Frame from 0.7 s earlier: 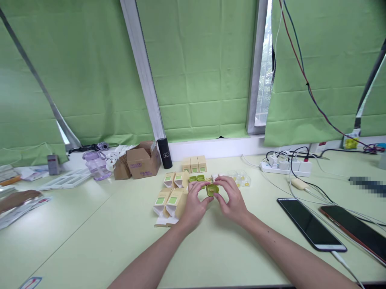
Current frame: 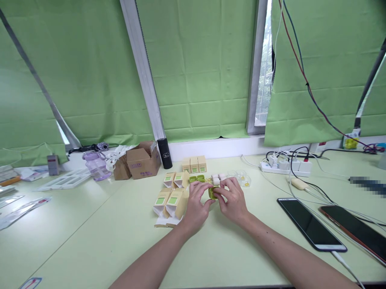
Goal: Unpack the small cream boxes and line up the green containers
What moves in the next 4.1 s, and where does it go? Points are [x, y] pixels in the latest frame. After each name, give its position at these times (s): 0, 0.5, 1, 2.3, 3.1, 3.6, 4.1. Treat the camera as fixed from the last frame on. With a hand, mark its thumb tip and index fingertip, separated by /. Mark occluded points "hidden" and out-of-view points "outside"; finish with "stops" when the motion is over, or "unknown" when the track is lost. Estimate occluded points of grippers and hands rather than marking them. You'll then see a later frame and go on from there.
green container lid: [213, 193] [213, 194] [213, 193] [212, 190] [201, 182] [193, 179] [193, 180]
tiny yellow lid stem: hidden hidden hidden hidden [215, 190] [209, 184] hidden
left hand: [212, 199]/[214, 188] [212, 199]/[215, 188] [211, 197]/[214, 185] [208, 194]/[211, 184] [201, 188]/[198, 177] [195, 184]/[191, 178] [195, 184]/[192, 179]
right hand: [218, 192]/[212, 192] [219, 191]/[215, 194] [219, 191]/[215, 194] [217, 191]/[214, 195] [219, 190]/[215, 192] [212, 183]/[210, 185] [208, 182]/[206, 184]

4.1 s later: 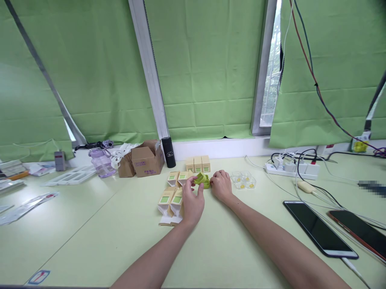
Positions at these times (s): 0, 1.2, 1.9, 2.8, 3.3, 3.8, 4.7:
left hand: [200, 183]/[197, 179] [205, 182]/[206, 186] [197, 180]/[198, 187] [193, 187]/[195, 189] [192, 187]/[193, 184] [189, 192]/[192, 189] [200, 191]/[202, 194]
right hand: [213, 182]/[210, 184] [216, 208]/[213, 211] [216, 208]/[213, 211] [216, 209]/[213, 211] [216, 209]/[213, 211] [216, 209]/[213, 211] [216, 205]/[212, 207]

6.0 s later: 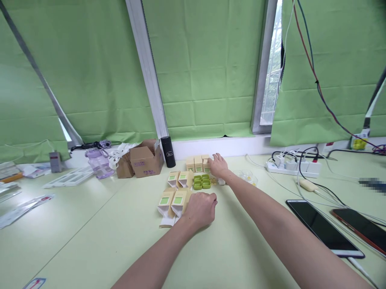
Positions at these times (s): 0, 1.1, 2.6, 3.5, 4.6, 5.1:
small cream box: [207, 165] [221, 198] [222, 195] [220, 192] stops
left hand: [213, 203]/[214, 206] [208, 193]/[214, 191] [210, 201]/[212, 186] [223, 200]/[214, 190] [216, 196]/[221, 190] [216, 198]/[218, 185]
right hand: [212, 168]/[210, 162] [227, 207]/[224, 187] [236, 191]/[231, 183] [229, 192]/[226, 191] [227, 197]/[230, 187] [232, 190]/[232, 185]

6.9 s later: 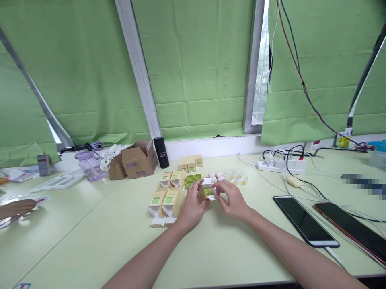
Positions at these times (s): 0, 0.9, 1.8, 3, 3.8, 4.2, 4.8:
small cream box: [207, 190] [205, 195] [204, 192] [200, 179] [205, 184] [211, 180] [211, 180]
green-lidded clear container: [209, 192] [210, 194] [213, 189] [220, 193] stops
left hand: [207, 200]/[204, 181] [207, 202]/[207, 185] [203, 198]/[206, 181] [198, 182]/[194, 177] [198, 183]/[201, 180] [200, 186]/[202, 179] [209, 192]/[204, 181]
right hand: [219, 196]/[213, 190] [214, 194]/[213, 193] [216, 185]/[219, 189] [220, 185]/[220, 188] [211, 189]/[210, 185] [217, 183]/[215, 183] [216, 183]/[214, 183]

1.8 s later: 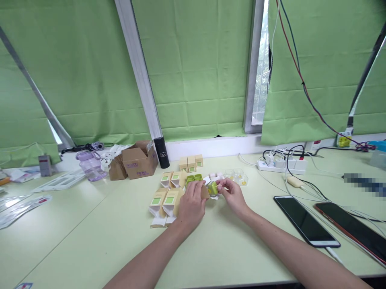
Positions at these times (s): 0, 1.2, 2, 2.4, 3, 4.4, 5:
small cream box: [204, 192] [200, 180] [205, 184] [212, 180] [211, 180] [211, 181] [211, 183]
green-lidded clear container: [213, 189] [220, 193] stops
left hand: [203, 198]/[206, 181] [198, 182]/[194, 178] [198, 183]/[202, 180] [200, 186]/[203, 179] [209, 192]/[204, 181] [210, 193]/[203, 183] [202, 190]/[204, 181]
right hand: [216, 185]/[219, 189] [220, 185]/[221, 188] [211, 189]/[210, 185] [217, 183]/[215, 183] stops

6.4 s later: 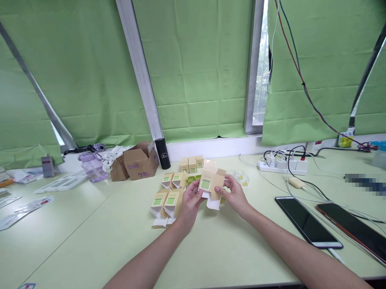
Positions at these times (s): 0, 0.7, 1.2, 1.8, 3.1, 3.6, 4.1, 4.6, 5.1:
small cream box: [212, 185] [216, 181] [218, 192] [219, 192] [217, 156] [231, 159] [231, 162] stops
left hand: [203, 189]/[203, 183] [205, 190]/[204, 187] [202, 193]/[208, 196] [203, 193]/[208, 194] [199, 184]/[199, 186] [204, 188]/[204, 189] stops
right hand: [215, 187]/[218, 178] [216, 187]/[218, 180] [219, 191]/[221, 177] [219, 189]/[221, 177] [224, 163]/[228, 161] [235, 160]/[238, 160] [236, 160]/[238, 160] [233, 161]/[234, 161] [232, 163]/[230, 160]

